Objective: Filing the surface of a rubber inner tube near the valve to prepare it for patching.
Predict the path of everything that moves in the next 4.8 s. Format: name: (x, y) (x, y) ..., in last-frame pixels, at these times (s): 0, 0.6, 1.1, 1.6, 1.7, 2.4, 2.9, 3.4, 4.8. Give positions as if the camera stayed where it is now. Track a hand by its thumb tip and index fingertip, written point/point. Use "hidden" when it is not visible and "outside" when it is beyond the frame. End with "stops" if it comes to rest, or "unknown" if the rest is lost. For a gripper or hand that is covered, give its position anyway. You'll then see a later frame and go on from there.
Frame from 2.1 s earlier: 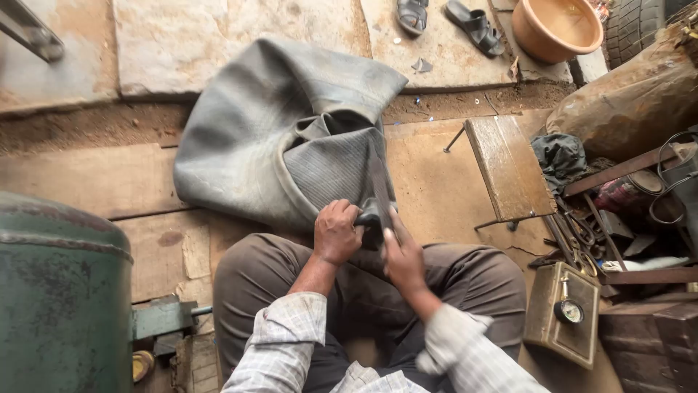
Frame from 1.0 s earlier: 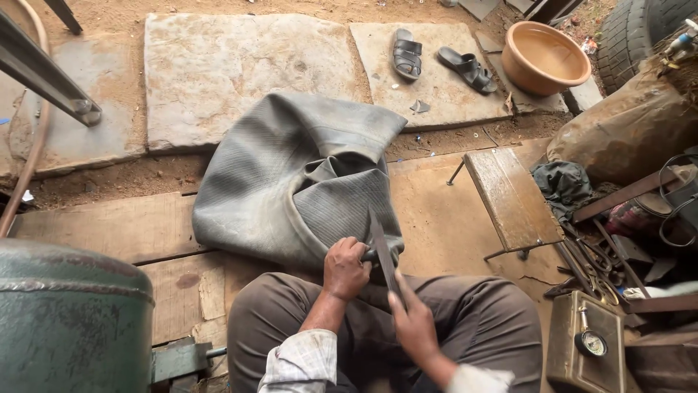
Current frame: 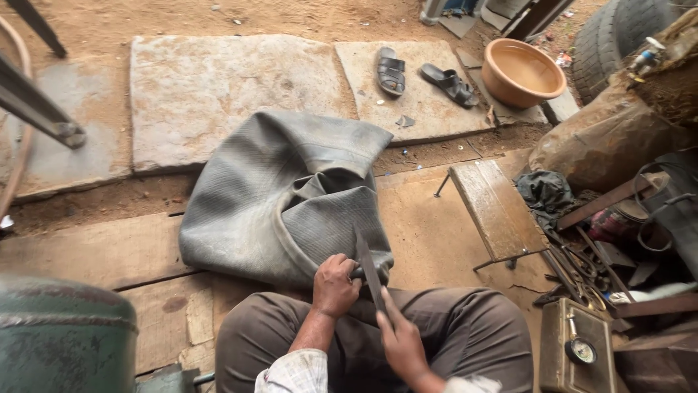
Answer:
metal hand file: (371, 275) (371, 279) (366, 255) (363, 248) (368, 263) (377, 285) (386, 246) (373, 245) (383, 280)
grey rubber inner tube: (287, 201) (288, 200) (289, 200) (290, 201) (288, 199) (290, 196) (295, 191) (291, 185) (289, 203)
left hand: (356, 278)/(354, 271) (356, 280)/(354, 270) (358, 279)/(354, 268) (357, 279)/(354, 268) (356, 279)/(354, 268) (357, 278)/(355, 262) (358, 284)/(353, 251) (353, 267)/(350, 260) (360, 278)/(355, 273)
right hand: (379, 313)/(386, 286) (380, 318)/(385, 289) (372, 291)/(380, 266) (368, 281)/(373, 259) (374, 299)/(381, 274) (386, 323)/(390, 297) (393, 279)/(399, 257) (383, 284)/(388, 259) (393, 323)/(397, 295)

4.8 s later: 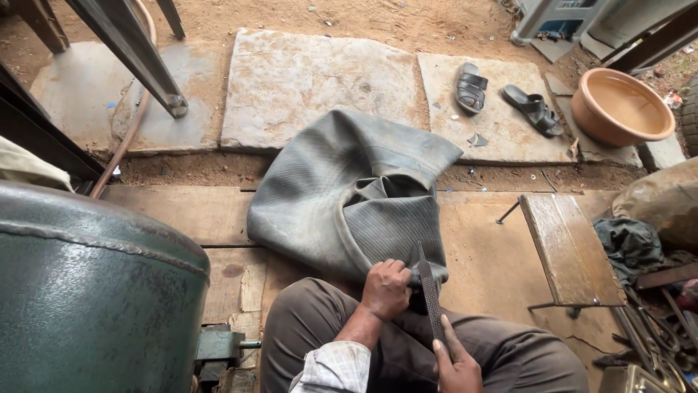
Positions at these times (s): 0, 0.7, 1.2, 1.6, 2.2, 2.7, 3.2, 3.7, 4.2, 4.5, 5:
metal hand file: (431, 296) (428, 295) (428, 301) (426, 271) (549, 242) (451, 241) (451, 242) (442, 244) (427, 264) stops
grey rubber inner tube: (351, 201) (348, 199) (354, 197) (356, 196) (364, 190) (372, 172) (379, 167) (364, 189) (365, 205) stops
left hand: (408, 288)/(404, 283) (408, 289)/(407, 280) (406, 288)/(408, 281) (405, 285)/(410, 273) (405, 270)/(405, 251) (413, 264)/(408, 236) (418, 259)/(408, 229) (418, 276)/(410, 254) (419, 300)/(416, 268) (419, 303)/(413, 269) (415, 302)/(408, 267)
right hand: (434, 342)/(442, 315) (430, 335)/(439, 309) (431, 351)/(440, 323) (423, 293)/(437, 271) (513, 274)/(513, 278) (462, 268)/(465, 265) (463, 269)/(465, 268) (451, 278)/(456, 276) (449, 293)/(453, 283) (447, 298)/(454, 287) (446, 299)/(451, 290)

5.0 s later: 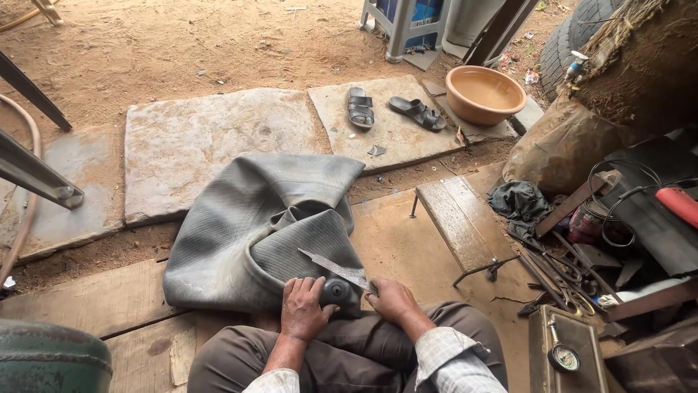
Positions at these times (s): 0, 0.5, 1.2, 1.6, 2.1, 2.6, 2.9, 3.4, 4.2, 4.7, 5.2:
metal hand file: (340, 271) (340, 271) (341, 271) (356, 266) (347, 283) (343, 280) (342, 279) (342, 282) (331, 256) (343, 303) (336, 291)
grey rubber inner tube: (265, 234) (262, 233) (256, 237) (257, 237) (258, 234) (258, 230) (257, 229) (258, 230) (250, 228) stops
left hand: (337, 310)/(323, 278) (336, 310)/(322, 279) (337, 309)/(322, 281) (337, 304)/(323, 278) (335, 303)/(321, 276) (334, 304)/(320, 277) (334, 304)/(320, 276) (334, 305)/(321, 276) (331, 295)/(320, 289) (321, 293)/(318, 288) (321, 297)/(319, 293)
right hand: (367, 297)/(371, 287) (362, 296)/(370, 283) (363, 293)/(374, 284) (372, 295)/(380, 295) (365, 307)/(372, 303) (362, 306)/(368, 301) (361, 308)/(368, 303) (359, 308)/(368, 304) (349, 288)/(348, 264) (354, 346)/(357, 313) (344, 327)/(346, 297)

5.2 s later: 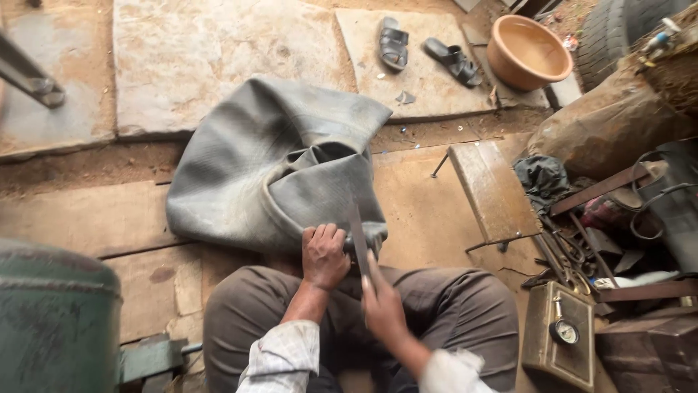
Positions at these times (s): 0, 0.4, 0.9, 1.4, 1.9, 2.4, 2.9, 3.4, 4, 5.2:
metal hand file: (360, 245) (361, 214) (364, 227) (370, 255) (371, 255) (363, 242) (360, 217) (357, 213) (389, 254) (376, 229)
left hand: (343, 249)/(342, 245) (345, 248)/(344, 242) (349, 250)/(346, 241) (351, 249)/(347, 239) (351, 253)/(348, 243) (344, 251)/(345, 243) (343, 248)/(344, 242) (345, 246)/(343, 244) (362, 264)/(355, 240) (351, 250)/(356, 237)
right hand: (365, 281)/(369, 252) (364, 246)/(367, 220) (370, 270)/(374, 244) (377, 300)/(381, 270) (376, 300)/(380, 271) (367, 283)/(374, 254) (362, 250)/(369, 224) (360, 247)/(367, 220) (383, 275)/(385, 284) (373, 249)/(387, 223)

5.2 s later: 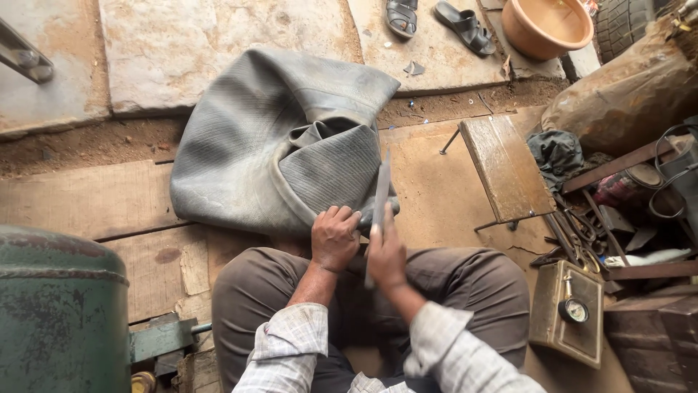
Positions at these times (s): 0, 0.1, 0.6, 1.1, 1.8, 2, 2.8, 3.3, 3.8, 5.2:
metal hand file: (380, 207) (376, 230) (375, 219) (378, 213) (371, 244) (384, 203) (369, 244) (370, 242) (371, 232) (365, 249)
left hand: (353, 227)/(359, 215) (351, 226)/(356, 221) (353, 227)/(359, 216) (351, 226)/(359, 213) (351, 226)/(356, 215) (350, 226)/(355, 215) (350, 227)/(354, 220) (348, 229)/(351, 227) (348, 230)/(351, 226) (348, 225)/(355, 221)
right hand: (376, 227)/(392, 201) (372, 255)/(387, 227) (370, 241)/(386, 221) (372, 231)/(392, 213) (367, 270)/(379, 240) (379, 220)/(392, 198) (362, 274)/(377, 244) (364, 267)/(382, 236) (365, 257)/(382, 231) (361, 274)/(377, 246)

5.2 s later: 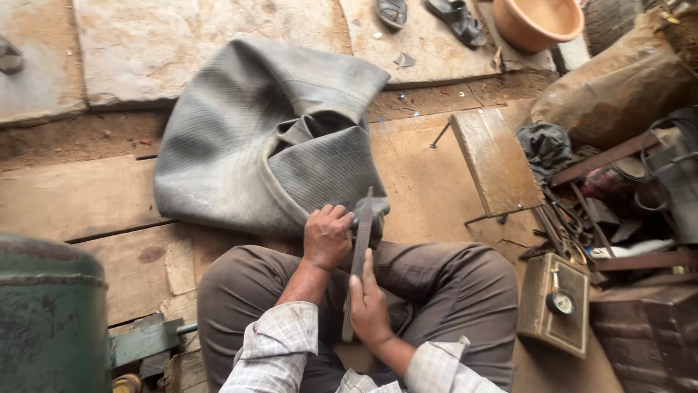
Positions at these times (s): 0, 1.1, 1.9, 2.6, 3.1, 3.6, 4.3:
metal hand file: (361, 249) (371, 247) (380, 206) (367, 238) (365, 219) (359, 198) (354, 216)
grey rubber inner tube: (269, 140) (279, 146) (282, 150) (275, 154) (270, 149) (272, 157) (279, 155)
left hand: (345, 224)/(351, 220) (355, 233)/(357, 222) (352, 233)/(357, 219) (348, 236)/(349, 230) (346, 235)/(350, 224) (346, 242)/(344, 214) (341, 239)/(341, 219)
right hand: (358, 274)/(373, 245) (367, 275)/(379, 247) (376, 223)/(389, 202) (365, 258)/(379, 234) (364, 239)/(375, 216) (365, 234)/(371, 214) (356, 244)/(354, 233)

